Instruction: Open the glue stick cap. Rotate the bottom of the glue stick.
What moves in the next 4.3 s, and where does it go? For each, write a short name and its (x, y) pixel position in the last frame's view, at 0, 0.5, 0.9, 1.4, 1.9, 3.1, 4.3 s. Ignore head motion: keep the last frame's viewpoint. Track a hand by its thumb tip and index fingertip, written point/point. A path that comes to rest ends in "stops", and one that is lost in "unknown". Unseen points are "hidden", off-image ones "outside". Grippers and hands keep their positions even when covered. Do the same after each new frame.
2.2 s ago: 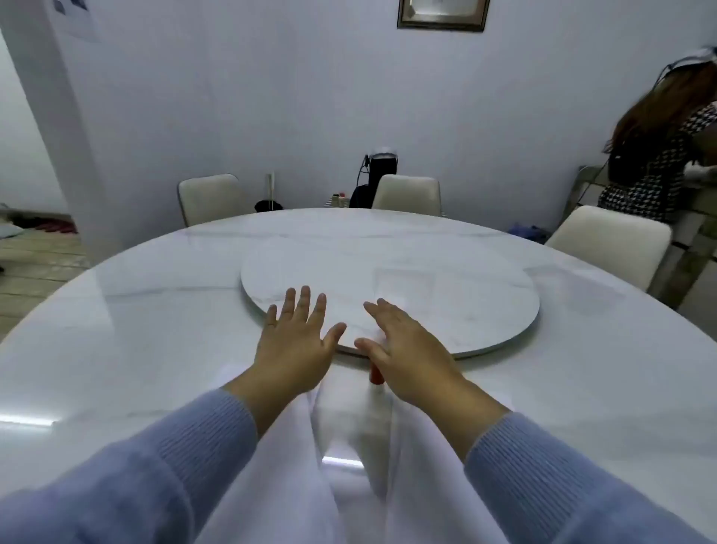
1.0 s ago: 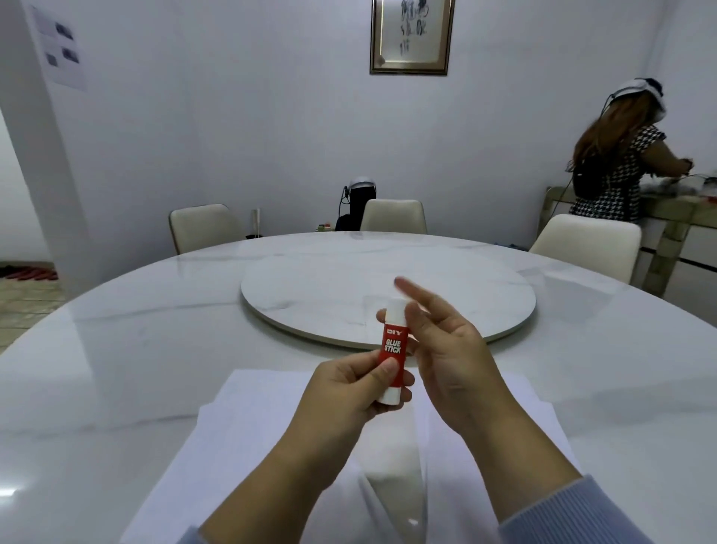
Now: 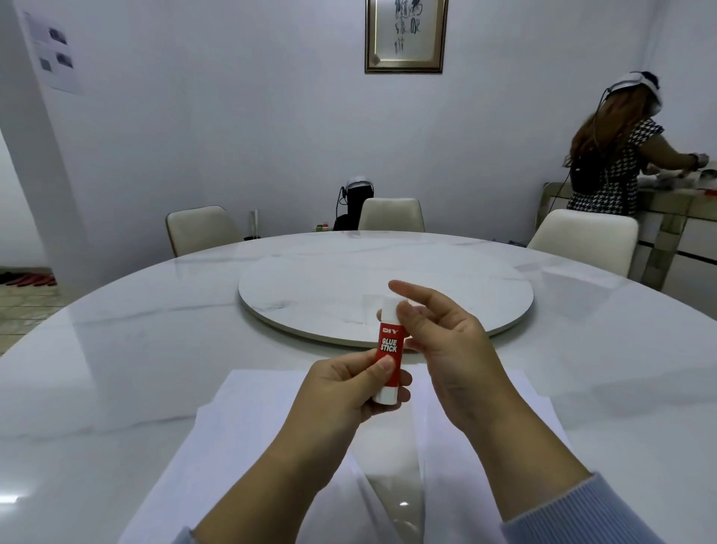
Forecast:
red and white glue stick: (389, 354) (387, 350) (388, 347) (360, 330) (336, 331) (361, 332) (369, 339)
white glue stick cap: (392, 311) (391, 307) (392, 305) (427, 284) (378, 359) hidden hidden
left hand: (391, 357)/(405, 351) (389, 356)/(404, 348) (387, 357)/(402, 349) (358, 338)/(377, 330) (344, 335)/(351, 326) (374, 340)/(364, 316) (381, 345)/(370, 323)
right hand: (397, 302)/(385, 285) (399, 300)/(379, 288) (397, 292)/(381, 284) (426, 277)/(433, 266) (374, 359)/(372, 352) (380, 350)/(356, 379) (408, 348)/(369, 418)

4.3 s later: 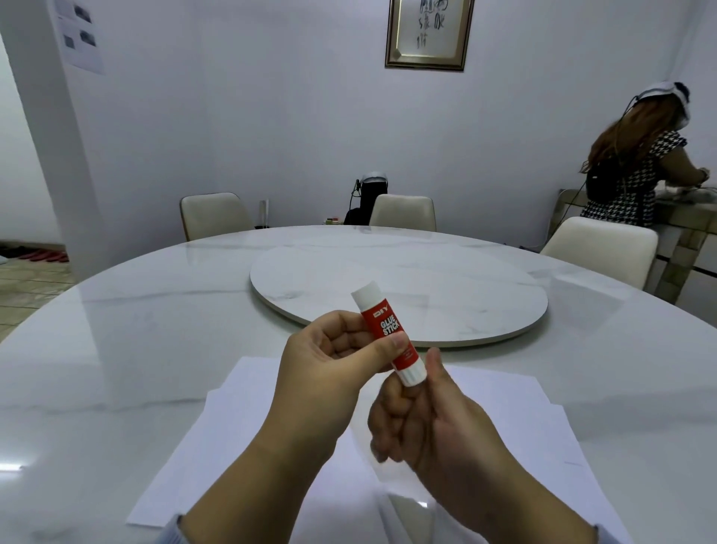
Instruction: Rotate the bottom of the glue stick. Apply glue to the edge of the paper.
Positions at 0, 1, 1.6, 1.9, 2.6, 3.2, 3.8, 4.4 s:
red and white glue stick: (389, 334) (383, 333) (385, 335) (385, 334) (387, 335) (408, 334) (389, 336) (338, 381)
left hand: (405, 341)/(392, 318) (397, 340)/(388, 320) (398, 342)/(390, 325) (397, 341)/(388, 320) (403, 344)/(392, 327) (412, 353)/(396, 321) (334, 433)/(320, 382) (310, 421)/(307, 376)
right hand: (430, 347)/(387, 415) (388, 368)/(393, 373) (421, 354)/(381, 409) (398, 371)/(383, 389) (422, 353)/(379, 404) (422, 349)/(404, 351) (391, 313)/(386, 324) (334, 370)/(334, 373)

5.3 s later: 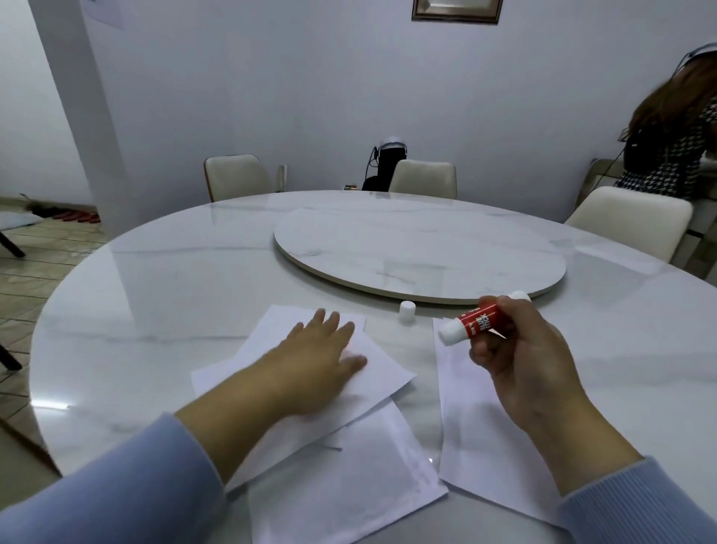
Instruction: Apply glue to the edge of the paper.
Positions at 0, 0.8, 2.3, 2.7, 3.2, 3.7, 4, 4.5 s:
red and white glue stick: (483, 319) (403, 346) (385, 331) (404, 389) (458, 320) (415, 331) (407, 344) (447, 333)
white paper sheet: (305, 395) (312, 391) (326, 420) (329, 418) (307, 411) (322, 401) (330, 402) (330, 402)
left hand: (358, 357)/(363, 319) (377, 394)/(375, 343) (371, 398)/(365, 341) (360, 391)/(364, 344) (332, 398)/(381, 365) (373, 421)/(386, 361) stops
right hand: (493, 297)/(480, 303) (398, 335)/(403, 341) (379, 333)/(374, 324) (403, 383)/(386, 384) (468, 308)/(450, 309) (414, 323)/(408, 322) (403, 337)/(398, 338) (449, 337)/(435, 324)

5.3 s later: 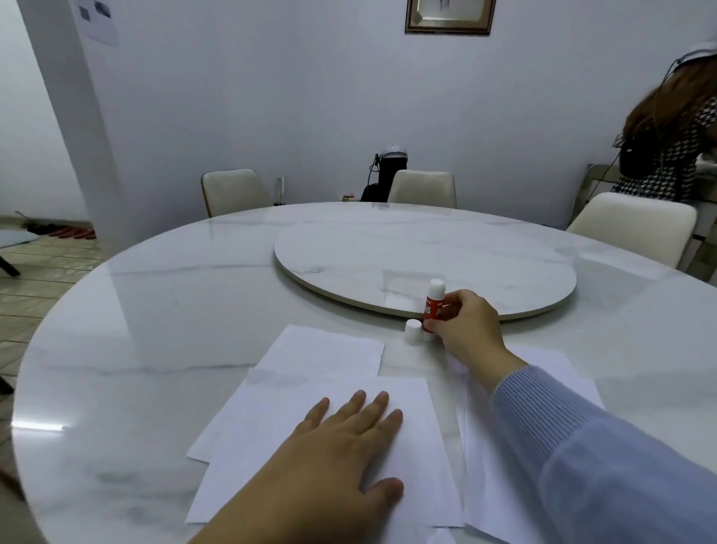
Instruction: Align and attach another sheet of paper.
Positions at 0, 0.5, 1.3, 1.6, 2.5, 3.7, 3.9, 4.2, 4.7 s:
white paper sheet: (521, 432) (590, 464) (701, 313) (474, 370) (365, 444) stops
left hand: (406, 470)/(416, 392) (410, 463)/(419, 391) (282, 334)/(300, 299) (350, 359)/(349, 295) (282, 431)/(291, 417) (271, 429)/(287, 412) (309, 384)/(310, 356) (351, 412)/(347, 362) (344, 420)/(314, 359)
right hand: (427, 319)/(437, 303) (552, 436)/(540, 366) outside (527, 269)/(527, 220) (429, 456)/(426, 418) (429, 468)/(431, 401) (430, 393)/(433, 339) (386, 416)/(408, 363) (390, 417)/(416, 366)

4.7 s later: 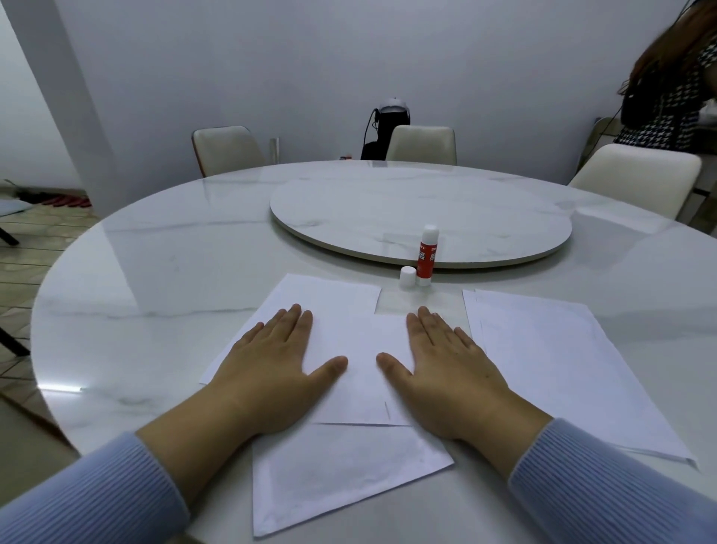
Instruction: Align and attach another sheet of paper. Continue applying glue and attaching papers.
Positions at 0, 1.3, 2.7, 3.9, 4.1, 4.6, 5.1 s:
red and white glue stick: (427, 256) hidden (427, 255) (433, 304) (448, 330) (531, 282) (453, 262)
white paper sheet: (353, 366) (518, 317) (486, 246) stops
white paper sheet: (319, 298) (311, 342) (354, 361) (341, 364) (341, 364) (335, 361) (358, 380)
left hand: (341, 351)/(312, 300) (292, 324)/(283, 299) (299, 368)/(367, 348) (403, 347)/(405, 308) (403, 347)/(405, 308) (396, 359)/(416, 322) (377, 349)/(382, 306)
right hand: (384, 348)/(410, 305) (572, 234)/(553, 227) (415, 252)/(425, 250) (420, 299)/(430, 302) (430, 323)/(441, 328) (521, 272)/(515, 278) (441, 259)/(451, 251)

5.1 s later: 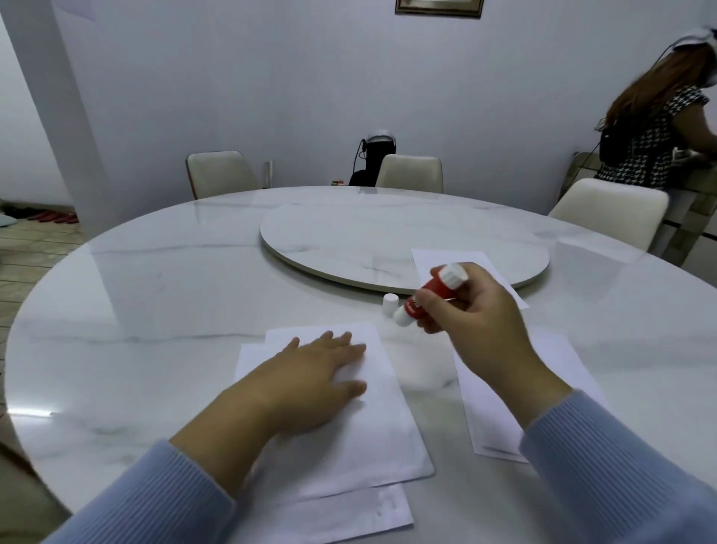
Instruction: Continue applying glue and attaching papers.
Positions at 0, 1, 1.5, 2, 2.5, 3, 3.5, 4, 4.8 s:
red and white glue stick: (429, 295) (421, 409) (456, 305) (417, 336) (456, 348) (435, 308) (409, 331) (459, 366) (409, 287)
white paper sheet: (338, 409) (329, 406) (335, 400) (329, 402) (321, 399) (344, 422) (347, 424) (350, 429) (347, 414)
left hand: (359, 377)/(365, 333) (362, 377)/(359, 330) (397, 395)/(388, 345) (396, 407)/(389, 346) (389, 411)/(399, 352) (383, 405)/(390, 349) (389, 406)/(381, 341) (388, 399)/(364, 337) (389, 411)/(357, 346)
right hand: (421, 290)/(430, 283) (409, 410)/(404, 397) (443, 308)/(450, 298) (405, 337)/(411, 331) (445, 349)/(438, 338) (420, 314)/(424, 302) (397, 334)/(399, 329) (447, 393)/(440, 366) (402, 298)/(409, 291)

